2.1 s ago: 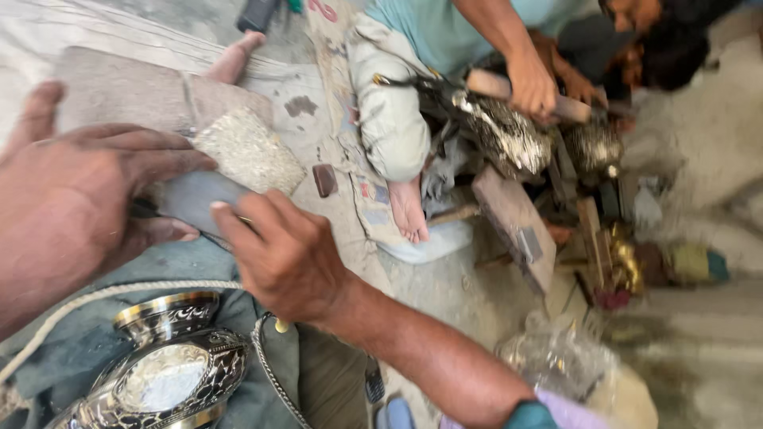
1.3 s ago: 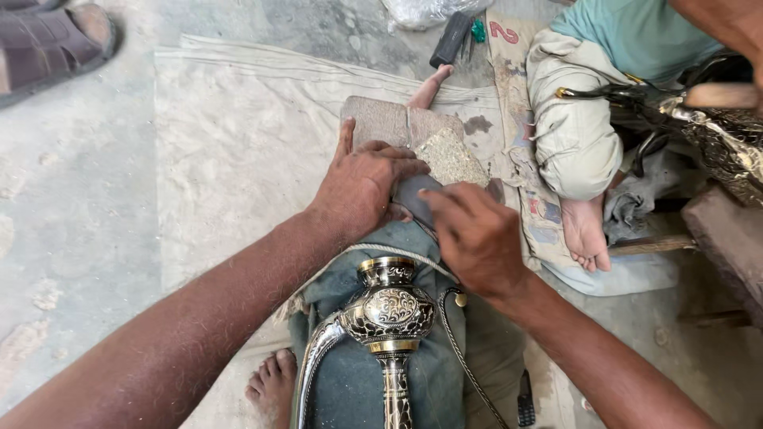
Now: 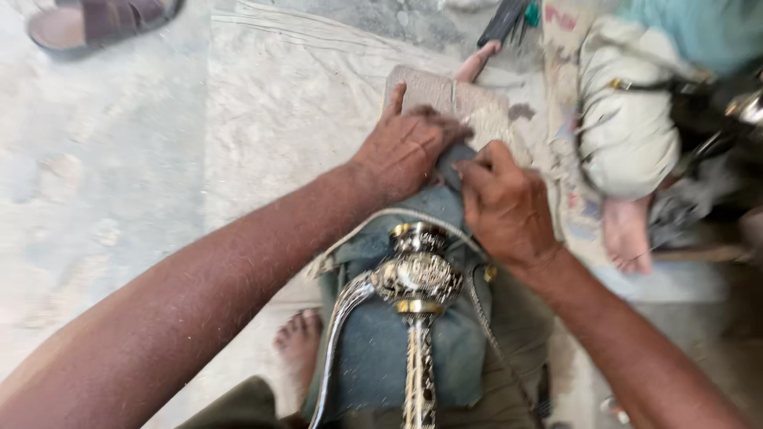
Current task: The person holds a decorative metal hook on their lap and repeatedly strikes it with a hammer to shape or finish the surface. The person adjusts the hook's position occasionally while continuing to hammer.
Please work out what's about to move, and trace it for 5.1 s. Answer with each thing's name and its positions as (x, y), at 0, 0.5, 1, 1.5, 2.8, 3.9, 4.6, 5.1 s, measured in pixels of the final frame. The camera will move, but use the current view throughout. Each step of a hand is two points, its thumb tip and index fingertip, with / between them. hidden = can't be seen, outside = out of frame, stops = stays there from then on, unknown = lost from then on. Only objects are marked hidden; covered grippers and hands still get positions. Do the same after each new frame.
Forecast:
ornate black and brass engraved ewer: (418, 303) (418, 303) (403, 288) (400, 285) (448, 313) stops
small steel chisel: hidden (537, 381) (305, 307) (337, 313) (414, 216) (426, 226) (427, 230) (432, 236)
flat wooden mallet stick: hidden hidden (572, 380) (572, 380) (688, 308) (508, 225) (523, 228) (523, 247)
left hand: (446, 177)/(471, 129) outside (307, 318)/(293, 335) (328, 327)/(330, 346) (423, 241)/(416, 205) (427, 245)/(425, 218) (425, 252)/(429, 223) (431, 258)/(432, 231)
right hand: (468, 183)/(460, 170) (535, 375)/(514, 358) (508, 387)/(489, 374) (475, 385)/(464, 352) (648, 334)/(669, 306) (653, 263)/(624, 206) (652, 279)/(632, 227) (651, 284)/(631, 236)

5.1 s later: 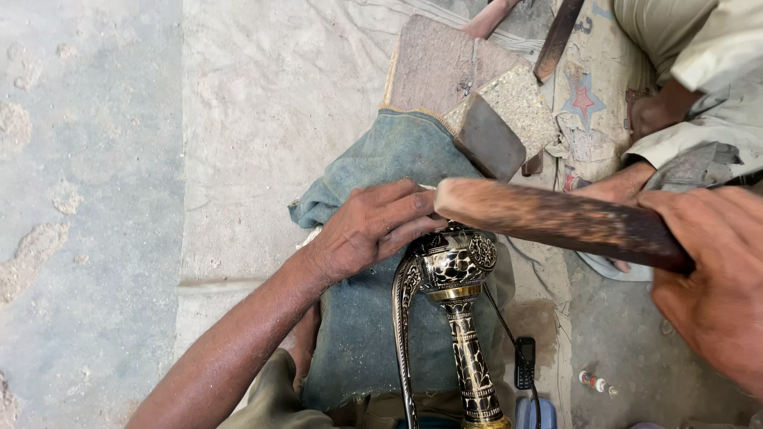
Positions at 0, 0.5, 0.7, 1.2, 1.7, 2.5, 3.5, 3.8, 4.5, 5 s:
small steel chisel: (442, 208) (447, 215) (445, 216) (439, 215) (433, 214) (446, 189) (461, 193) (463, 196) (469, 204) (469, 208)
flat wooden mallet stick: (566, 224) (625, 216) (606, 221) (564, 232) (607, 237) (580, 206) (607, 201) (565, 231) (566, 232) (606, 221)
left hand: (440, 230)/(443, 203) (436, 233)/(447, 201) (436, 233)/(450, 201) (438, 233)/(449, 203) (438, 218)/(447, 195) (449, 211)/(450, 176) (455, 217)/(460, 182) (455, 222)/(461, 192) (459, 222)/(473, 189) (455, 226)/(471, 195)
right hand: (658, 256)/(648, 209) (649, 257)/(642, 221) (651, 252)/(650, 227) (661, 257)/(651, 231) (627, 266)/(641, 247) (632, 237)/(628, 185) (603, 248)/(613, 196) (594, 256)/(596, 207) (589, 269)/(594, 223) (601, 271)/(595, 226)

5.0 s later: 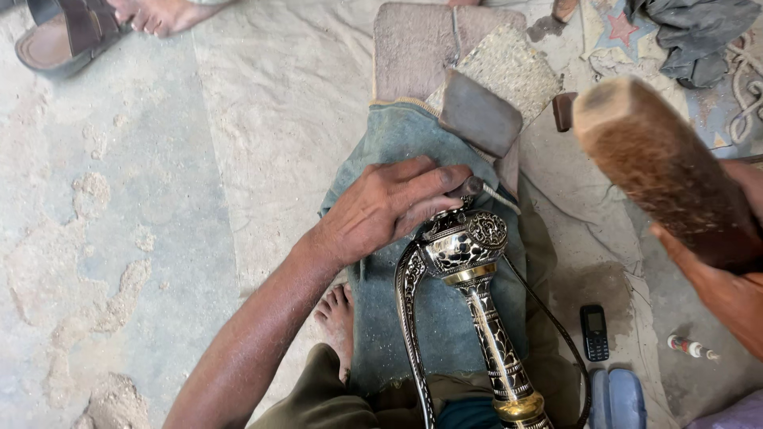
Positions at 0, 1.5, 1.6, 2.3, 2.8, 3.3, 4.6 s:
small steel chisel: (469, 189) (455, 186) (460, 183) (456, 203) (456, 168) (466, 169) (477, 180)
flat wooden mallet stick: (668, 173) (633, 174) (642, 165) (635, 205) (642, 217) (577, 174) (554, 213)
left hand: (456, 212)/(469, 175) (451, 213)/(455, 178) (453, 215)/(456, 177) (454, 220)/(460, 187) (453, 199)/(454, 163) (466, 199)/(467, 160) (471, 199)/(481, 164)
right hand: (677, 235)/(659, 180) (678, 228)/(691, 198) (677, 230)/(688, 197) (680, 241)/(700, 201) (622, 262)/(625, 230) (590, 240)/(604, 207) (578, 256)/(590, 236)

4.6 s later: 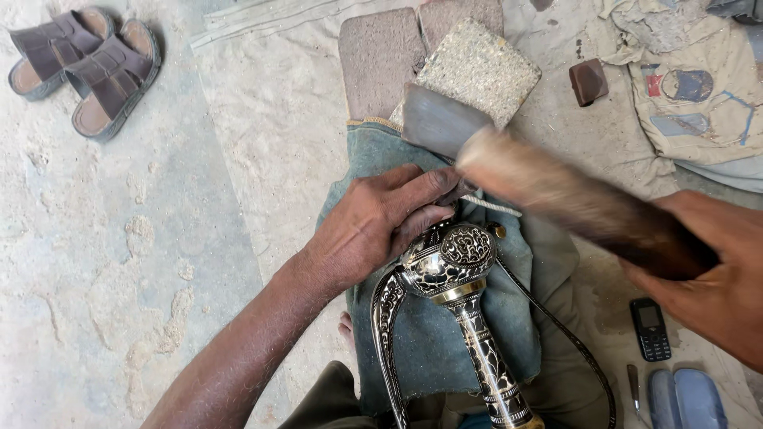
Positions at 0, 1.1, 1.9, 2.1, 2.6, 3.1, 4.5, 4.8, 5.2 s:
small steel chisel: (457, 191) (472, 202) (473, 210) (473, 210) (449, 169) (473, 185) (486, 190) (488, 193) (485, 198)
flat wooden mallet stick: (590, 205) (636, 210) (600, 235) (594, 238) (697, 213) (582, 216) (650, 197) (575, 235) (576, 240)
left hand: (451, 213)/(461, 171) (458, 220)/(481, 177) (459, 225)/(482, 187) (456, 226)/(474, 190) (455, 204)/(440, 183) (469, 209)/(476, 165) (468, 217)/(482, 178) (468, 215)/(488, 180) (472, 217)/(489, 185)
right hand: (626, 256)/(640, 230) (624, 286)/(640, 270) (627, 281)/(637, 250) (627, 291)/(635, 261) (626, 297)/(642, 270) (620, 275)/(625, 232) (593, 291)/(618, 273) (587, 295)/(606, 275) (584, 304)/(604, 288)

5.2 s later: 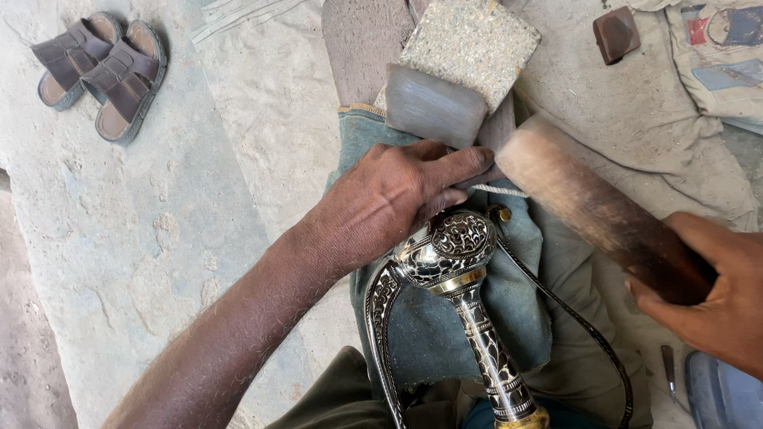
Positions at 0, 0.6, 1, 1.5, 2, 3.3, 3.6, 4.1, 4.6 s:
small steel chisel: (483, 178) (489, 180) (494, 178) (501, 163) (508, 149) (437, 170) (434, 172) (424, 179) (423, 195)
flat wooden mallet stick: (606, 212) (619, 216) (630, 211) hidden hidden outside outside (718, 103) outside
left hand: (468, 199)/(487, 162) (466, 203)/(492, 164) (468, 203)/(490, 166) (510, 183)/(541, 147) (501, 165)/(524, 109) (431, 205)/(436, 153) (435, 205)/(435, 160) (426, 212)/(423, 172) (421, 218)/(424, 179)
right hand: (616, 283)/(639, 265) (632, 286)/(644, 267) (643, 292)/(652, 269) (632, 258)/(652, 228) unknown

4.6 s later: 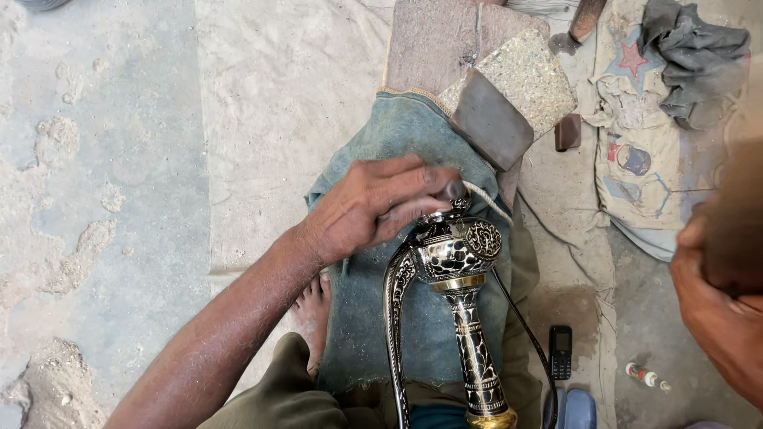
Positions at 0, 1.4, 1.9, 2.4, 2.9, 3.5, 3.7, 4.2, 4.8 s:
small steel chisel: (451, 191) (360, 282) (413, 178) (419, 183) (424, 182) hidden hidden hidden (432, 184)
flat wooden mallet stick: (737, 209) (529, 317) (640, 307) outside (702, 141) (713, 149) (715, 143) (709, 148) (733, 139)
left hand: (442, 210)/(456, 177) (369, 313)/(381, 307) (423, 208)/(421, 185) (435, 206)/(424, 178) (443, 210)/(431, 189) (446, 204)/(439, 174) (448, 202)/(439, 170) (442, 206)/(432, 175) (439, 205)/(433, 172)
right hand: (729, 232)/(724, 212) (558, 330)/(552, 314) (605, 341)/(627, 303) outside outside outside outside outside outside

